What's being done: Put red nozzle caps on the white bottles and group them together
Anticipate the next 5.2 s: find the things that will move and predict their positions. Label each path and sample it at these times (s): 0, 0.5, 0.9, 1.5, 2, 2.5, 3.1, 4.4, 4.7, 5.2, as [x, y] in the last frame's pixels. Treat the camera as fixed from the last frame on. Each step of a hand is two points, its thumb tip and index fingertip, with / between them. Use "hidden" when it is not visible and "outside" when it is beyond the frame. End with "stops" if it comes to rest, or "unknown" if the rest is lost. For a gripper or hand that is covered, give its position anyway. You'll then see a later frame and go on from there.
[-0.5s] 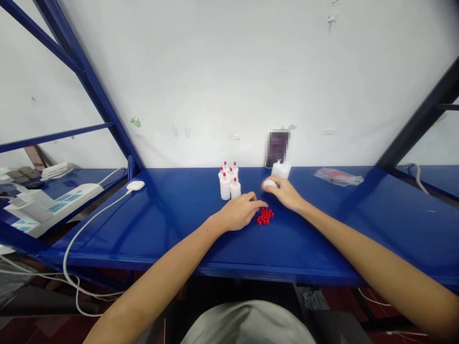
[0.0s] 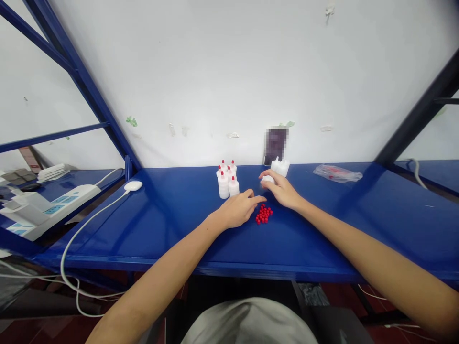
white plastic bottle: [269, 181] [267, 186] [264, 191] [265, 194] [267, 191] [238, 171] [229, 181] hidden hidden hidden
red nozzle cap: hidden [256, 199] [255, 190] [256, 192] [256, 193] [232, 170] hidden hidden hidden hidden
red nozzle cap: hidden hidden hidden hidden hidden hidden hidden [257, 188] [248, 191] [234, 194]
left hand: [254, 205]/[266, 200] [256, 202]/[258, 202] [255, 196]/[256, 192] [255, 203]/[257, 197] [256, 196]/[261, 191] [236, 172]/[235, 172] [234, 180]/[235, 176] [257, 193]/[258, 191] [257, 198]/[260, 195] [260, 202]/[263, 198]
right hand: [263, 182]/[260, 179] [263, 187]/[260, 187] [260, 195]/[260, 193] [255, 195]/[261, 199] [255, 190]/[260, 197] [262, 180]/[271, 193] [259, 179]/[262, 191] [259, 180]/[259, 202] [254, 189]/[263, 204] [254, 193]/[259, 204]

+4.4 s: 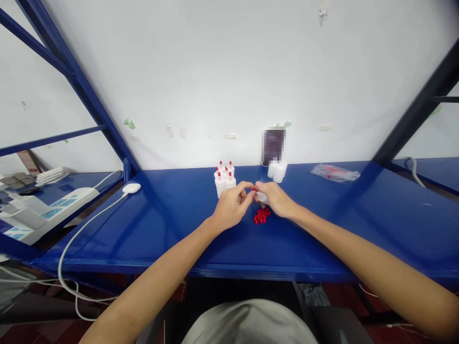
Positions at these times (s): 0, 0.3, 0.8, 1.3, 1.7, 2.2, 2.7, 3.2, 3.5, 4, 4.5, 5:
white plastic bottle: [263, 197] [261, 198] [260, 197] [223, 204] [221, 202] [219, 202] [219, 202] [219, 202] [219, 202] [219, 202] [221, 200] [221, 198]
white plastic bottle: hidden hidden hidden [271, 188] [276, 185] [271, 190] [275, 183] [262, 193] [263, 196] [260, 197] [266, 195] [271, 193]
red nozzle cap: [254, 189] [245, 192] [232, 196] [221, 199] stops
red nozzle cap: hidden hidden hidden hidden hidden hidden [253, 204] [252, 188] [256, 194] hidden hidden hidden
left hand: [254, 194]/[255, 192] [255, 199]/[257, 196] [257, 203]/[261, 199] [225, 205]/[217, 209] [228, 197]/[211, 207] [253, 210]/[268, 205] [252, 205]/[258, 205] [252, 191]/[255, 189] [256, 197]/[258, 195] [257, 204]/[260, 199] [220, 191]/[213, 194] [227, 190]/[219, 189]
right hand: [256, 181]/[257, 203] [251, 190]/[260, 205] [251, 195]/[257, 205] [252, 189]/[264, 193] [273, 174]/[269, 174] [265, 179]/[264, 182] [272, 170]/[270, 174] [258, 192]/[258, 198] [257, 193]/[259, 199] [251, 196]/[252, 199] [272, 215]/[273, 213] [260, 198]/[261, 198]

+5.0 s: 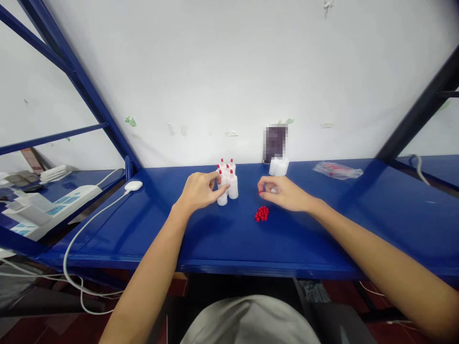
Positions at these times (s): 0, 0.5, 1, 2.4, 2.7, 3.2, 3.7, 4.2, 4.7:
white plastic bottle: [273, 190] [273, 200] hidden hidden hidden hidden hidden hidden hidden
white plastic bottle: hidden hidden hidden [298, 154] [289, 156] [284, 158] [280, 170] [270, 180] [261, 188]
red nozzle cap: hidden hidden hidden hidden hidden hidden hidden [260, 200] [252, 184]
left hand: [228, 187]/[220, 187] [251, 198]/[257, 191] [259, 202]/[260, 202] [225, 188]/[215, 193] [226, 189]/[217, 194] [257, 204]/[268, 198] [256, 207]/[268, 207] [258, 202]/[262, 203] [252, 190]/[255, 186]
right hand: [261, 195]/[262, 196] [256, 195]/[255, 195] [256, 199]/[259, 205] [289, 154]/[297, 146] [280, 156]/[287, 152] [278, 159]/[283, 154] [276, 161]/[281, 158] [266, 170]/[266, 170] [254, 191]/[253, 190]

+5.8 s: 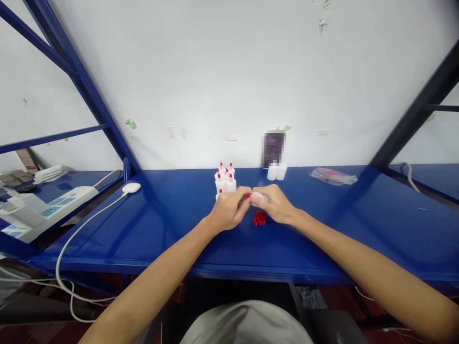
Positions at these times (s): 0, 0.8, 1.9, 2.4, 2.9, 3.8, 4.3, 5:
white plastic bottle: [260, 198] [278, 187] [263, 189] [261, 193] [264, 199] [263, 189] [263, 189] [264, 195]
red nozzle cap: [247, 196] hidden hidden [255, 188] hidden hidden hidden [256, 199]
left hand: [246, 197]/[248, 194] [243, 199]/[245, 197] [252, 199]/[250, 209] [252, 191]/[252, 189] [256, 204]/[259, 202] [226, 184]/[219, 185] [251, 217]/[258, 215] [256, 204]/[257, 202]
right hand: [250, 197]/[259, 207] [277, 179]/[271, 186] [263, 183]/[258, 190] [258, 189]/[256, 197] [250, 199]/[259, 208] [260, 182]/[258, 190] [260, 181]/[257, 189] [259, 185]/[262, 199]

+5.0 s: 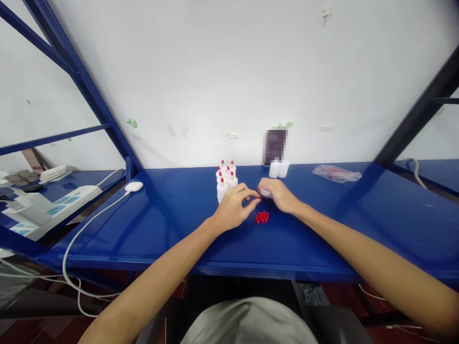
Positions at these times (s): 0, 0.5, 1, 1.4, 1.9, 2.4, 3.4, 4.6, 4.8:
left hand: [258, 201]/[259, 200] [253, 199]/[257, 195] [255, 202]/[258, 197] [256, 204]/[258, 201] [250, 205]/[245, 205] [257, 212]/[264, 207] [255, 204]/[259, 199] [239, 199]/[237, 195] [242, 198]/[243, 185]
right hand: [260, 182]/[263, 196] [251, 194]/[263, 204] [250, 195]/[261, 205] [252, 197]/[257, 206] [256, 186]/[266, 198] [267, 179]/[268, 192] [254, 199]/[254, 208] [267, 211]/[266, 211] [259, 199]/[259, 198]

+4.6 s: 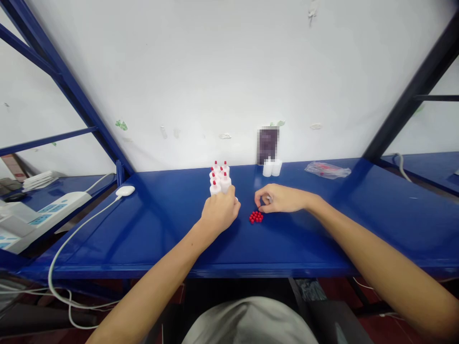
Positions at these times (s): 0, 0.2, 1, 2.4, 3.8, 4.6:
white plastic bottle: hidden hidden hidden [233, 200] [225, 194] [225, 194]
white plastic bottle: [276, 167] [276, 167] [276, 167] [276, 167] [286, 182] [267, 186]
red nozzle cap: hidden hidden hidden [234, 191] [225, 187] [225, 187]
left hand: [234, 200]/[232, 196] [237, 199]/[237, 186] [251, 202]/[251, 202] [233, 192]/[233, 190] [247, 212]/[254, 207] [246, 213]/[250, 215]
right hand: [262, 210]/[261, 211] [253, 199]/[254, 198] [250, 203]/[251, 201] [257, 180]/[260, 180] [285, 170]/[282, 171] [262, 179]/[259, 182]

